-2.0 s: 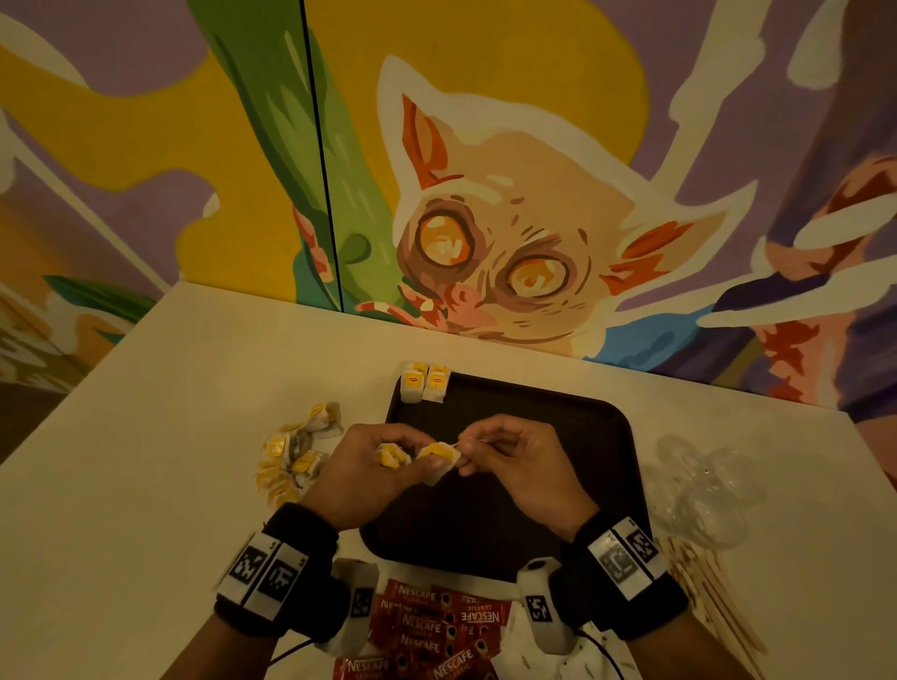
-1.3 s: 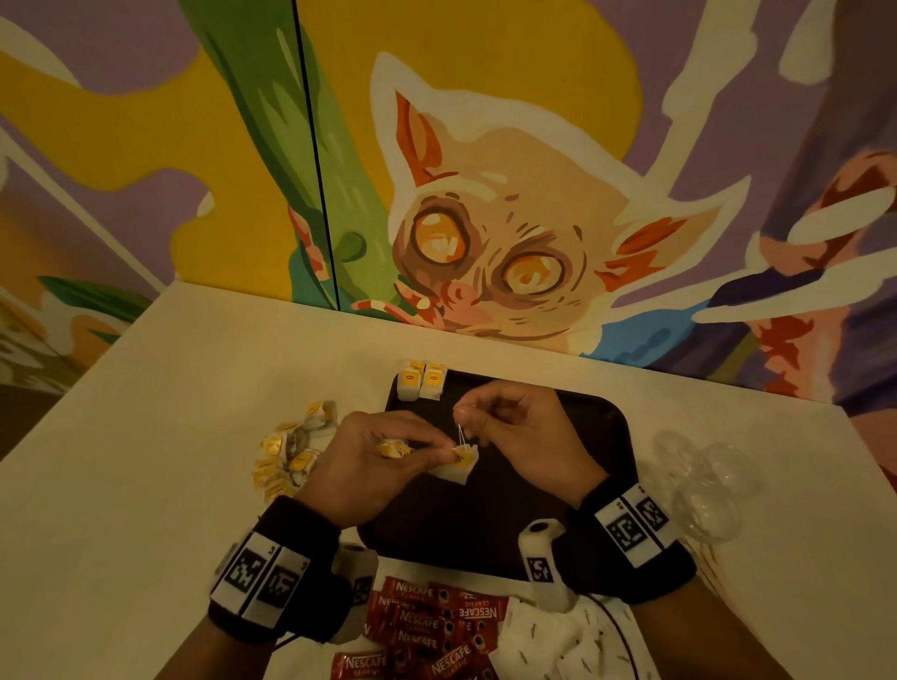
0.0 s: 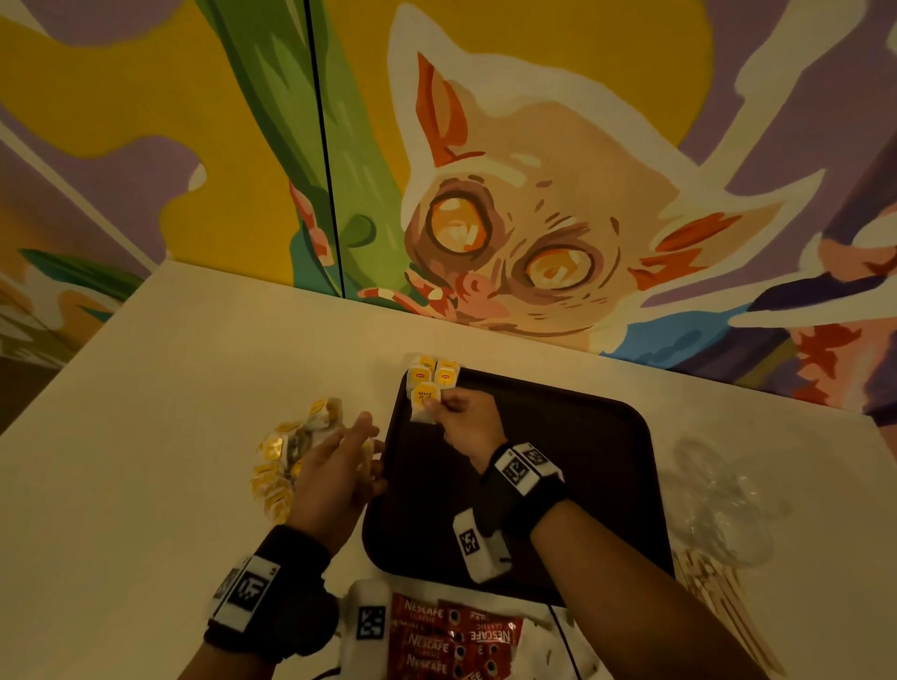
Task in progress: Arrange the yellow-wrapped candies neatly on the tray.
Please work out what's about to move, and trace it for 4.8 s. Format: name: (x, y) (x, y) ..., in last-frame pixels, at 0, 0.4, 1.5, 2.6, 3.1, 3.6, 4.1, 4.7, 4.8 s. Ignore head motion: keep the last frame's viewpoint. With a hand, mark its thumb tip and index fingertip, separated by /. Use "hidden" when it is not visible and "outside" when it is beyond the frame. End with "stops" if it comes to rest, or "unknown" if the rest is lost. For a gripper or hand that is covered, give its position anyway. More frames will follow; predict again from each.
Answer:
yellow-tagged white tea bag: hidden (358, 455) (368, 437) (420, 466) (435, 462) (428, 485) stops
left hand: (371, 413)/(383, 432) (361, 420)/(374, 435) (346, 394)/(391, 414) (397, 412)/(423, 432) (435, 444)/(441, 441) (432, 464)/(436, 451) (433, 471)/(444, 466) stops
right hand: (425, 398)/(423, 397) (414, 389)/(417, 392) (390, 399)/(394, 407) (428, 460)/(434, 440) (451, 453)/(442, 440) (446, 468)/(436, 453) (456, 473)/(459, 468) (447, 467)/(443, 451) (445, 467)/(444, 446)

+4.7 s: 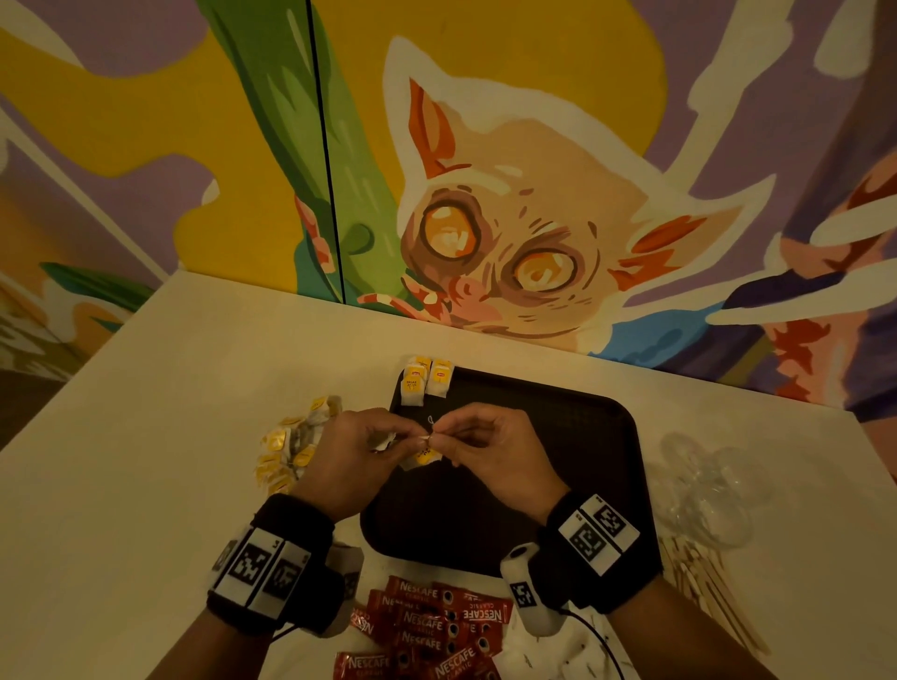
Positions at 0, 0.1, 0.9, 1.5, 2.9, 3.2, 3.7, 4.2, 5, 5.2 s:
yellow-tagged white tea bag: (422, 457) (422, 455) (448, 440) (423, 428) (436, 394) (437, 392) stops
yellow-tagged white tea bag: hidden hidden hidden hidden (366, 423) (369, 421) (391, 430) (419, 448) (424, 466) (430, 472)
left hand: (424, 442)/(433, 435) (423, 442)/(432, 437) (440, 437)/(446, 430) (414, 417)/(417, 407) (372, 412)/(389, 414) (381, 422)/(385, 404) (407, 432)/(388, 376) (408, 445)/(417, 442) (415, 456)/(425, 451) (420, 461)/(428, 457)
right hand: (437, 441)/(433, 426) (435, 441)/(434, 421) (444, 417)/(450, 394) (429, 428)/(415, 420) (442, 391)/(447, 390) (442, 387)/(456, 382) (393, 412)/(392, 407) (431, 422)/(414, 418) (448, 469)/(445, 467) (464, 455)/(455, 453)

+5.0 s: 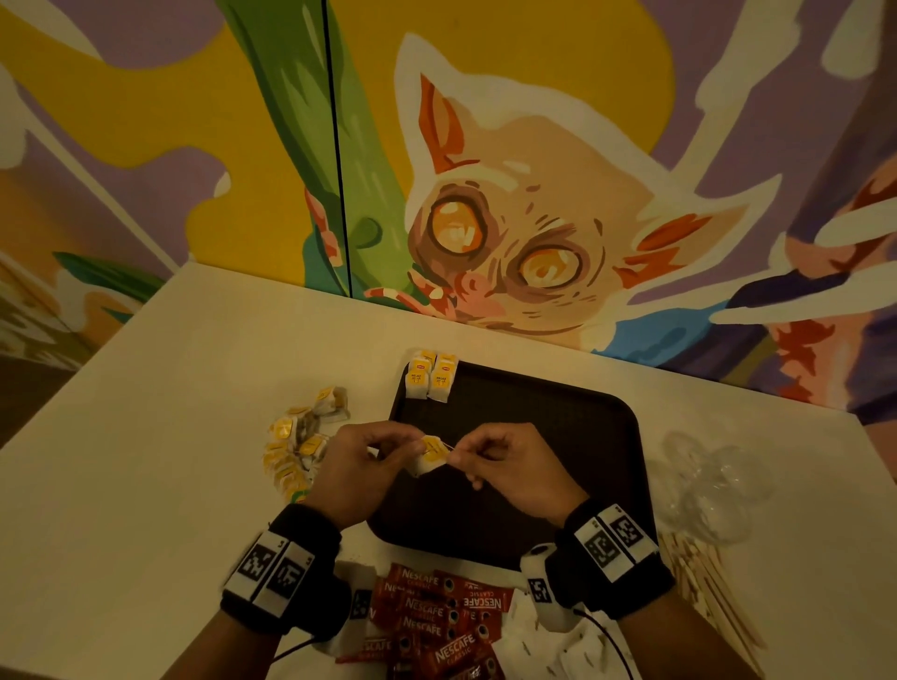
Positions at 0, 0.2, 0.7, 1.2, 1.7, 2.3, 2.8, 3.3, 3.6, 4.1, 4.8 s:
yellow-tagged white tea bag: (429, 454) (435, 460) (454, 477) (469, 477) (509, 467) (444, 426) (418, 412) (413, 397) (415, 389) stops
left hand: (420, 444)/(430, 440) (424, 450)/(432, 445) (451, 458)/(461, 453) (463, 459)/(476, 456) (495, 457)/(497, 441) (429, 414)/(434, 405) (408, 397)/(414, 386) (367, 404)/(372, 401) (327, 437)/(332, 438) (294, 460)/(298, 452) (303, 427)/(300, 413)
right hand: (452, 457)/(449, 456) (468, 443)/(459, 442) (476, 432)/(470, 426) (503, 470)/(496, 472) (510, 423)/(501, 427) (462, 428)/(447, 428) (418, 405)/(413, 384) (413, 399)/(411, 400) (414, 392)/(417, 400) (414, 400)/(423, 393) (390, 419)/(393, 408)

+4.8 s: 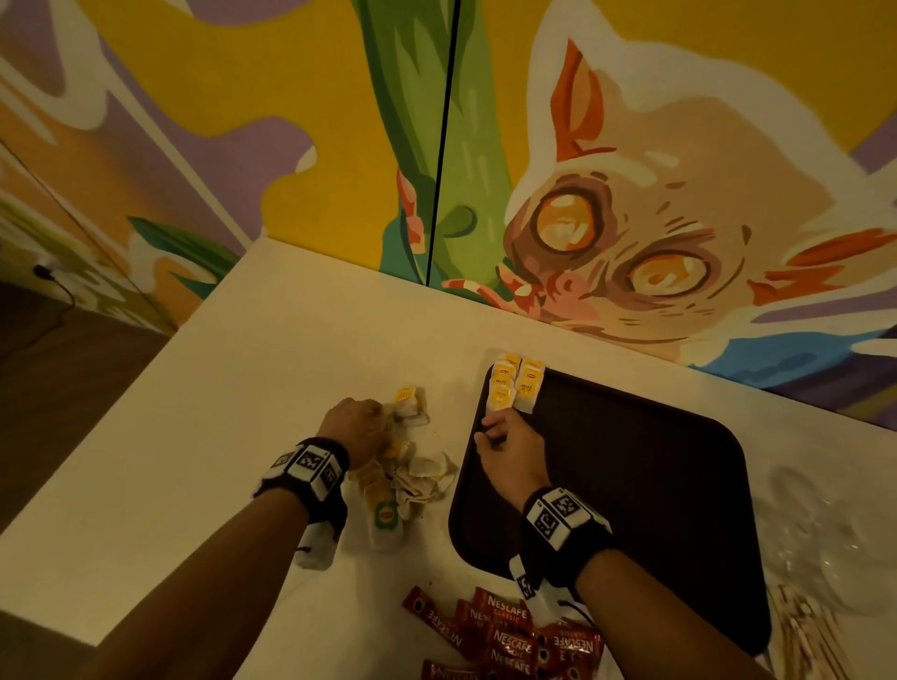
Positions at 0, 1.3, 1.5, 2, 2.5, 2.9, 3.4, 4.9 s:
yellow-tagged white tea bag: hidden (412, 418) (412, 421) (433, 442) (442, 450) (445, 463) (466, 476) (507, 494)
yellow-tagged white tea bag: hidden hidden hidden hidden hidden (402, 444) (402, 462) (459, 465)
left hand: (384, 432)/(378, 414) (394, 403)/(421, 418) (403, 412)/(422, 421) (432, 435)/(444, 425) (421, 433)/(430, 433) (432, 435)/(440, 433) (378, 399)/(391, 451) (507, 478)/(504, 474)
right hand: (478, 434)/(482, 423) (410, 424)/(409, 418) (414, 429)/(410, 425) (451, 433)/(448, 435) (461, 457)/(461, 449) (452, 462)/(454, 448) (473, 468)/(467, 448) (522, 487)/(513, 482)

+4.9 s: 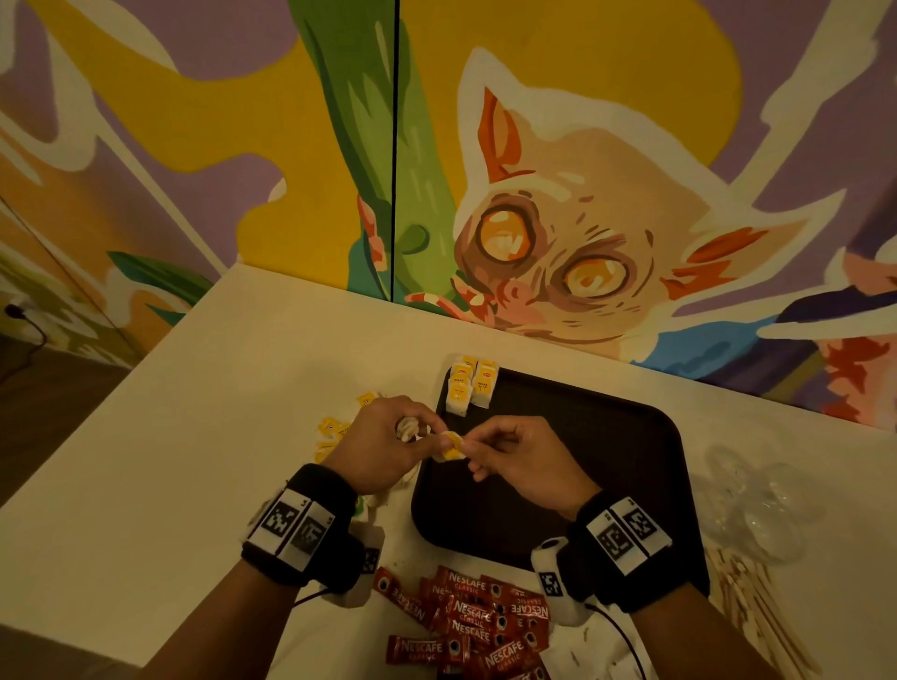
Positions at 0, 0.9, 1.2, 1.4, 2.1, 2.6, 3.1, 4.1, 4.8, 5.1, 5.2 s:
yellow-tagged white tea bag: (448, 446) (481, 449) (473, 423) (470, 415) (466, 419) (483, 406) (482, 400) stops
yellow-tagged white tea bag: (409, 429) (429, 433) (420, 410) (418, 408) (421, 415) (401, 426) (411, 420) (424, 427) (453, 426) (450, 428) (443, 427)
left hand: (451, 438)/(449, 435) (473, 435)/(481, 428) (465, 407)/(467, 401) (460, 399)/(460, 393) (453, 403)/(457, 402) (423, 412)/(428, 428) (431, 410)/(435, 423) (425, 396)/(441, 413) (414, 422)/(408, 420) (434, 414)/(451, 428) (440, 411)/(455, 433)
right hand: (465, 445)/(458, 443) (497, 407)/(491, 406) (483, 419)/(471, 412) (481, 419)/(465, 414) (466, 422)/(464, 431) (482, 408)/(485, 416) (485, 407)/(489, 409) (435, 412)/(437, 408) (456, 421)/(471, 427) (446, 425)/(461, 432) (438, 430)/(449, 433)

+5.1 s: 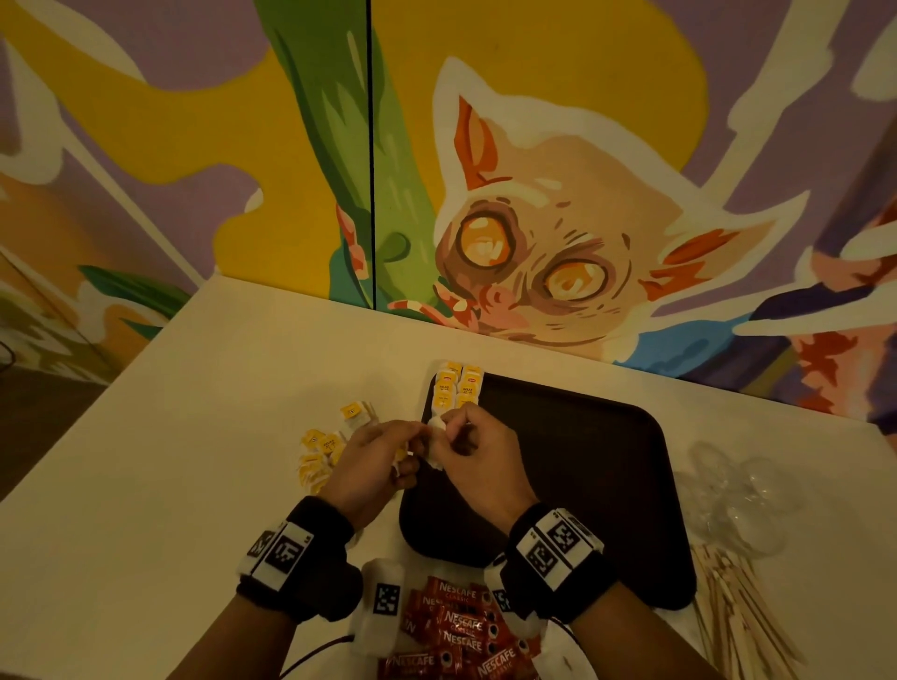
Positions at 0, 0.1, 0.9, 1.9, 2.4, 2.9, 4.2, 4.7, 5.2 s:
yellow-tagged white tea bag: (435, 437) (427, 437) (439, 433) (434, 431) (435, 432) (438, 433) (454, 437) (446, 419) (432, 425)
crumpled white tea bag: hidden hidden (391, 440) (396, 443) (399, 441) (402, 450) (412, 436) (405, 420) (397, 423)
left hand: (418, 424)/(436, 437) (424, 421)/(440, 443) (428, 427)/(431, 433) (431, 441)/(434, 433) (433, 437)/(440, 431) (435, 447)/(441, 433) (441, 438)/(454, 426) (442, 417)/(447, 408) (426, 420)/(423, 412)
right hand: (431, 434)/(445, 441) (423, 440)/(434, 443) (452, 431)/(457, 410) (442, 430)/(436, 428) (452, 432)/(451, 422) (441, 437)/(448, 426) (464, 403)/(468, 387) (461, 416)/(448, 401) (438, 428)/(432, 424)

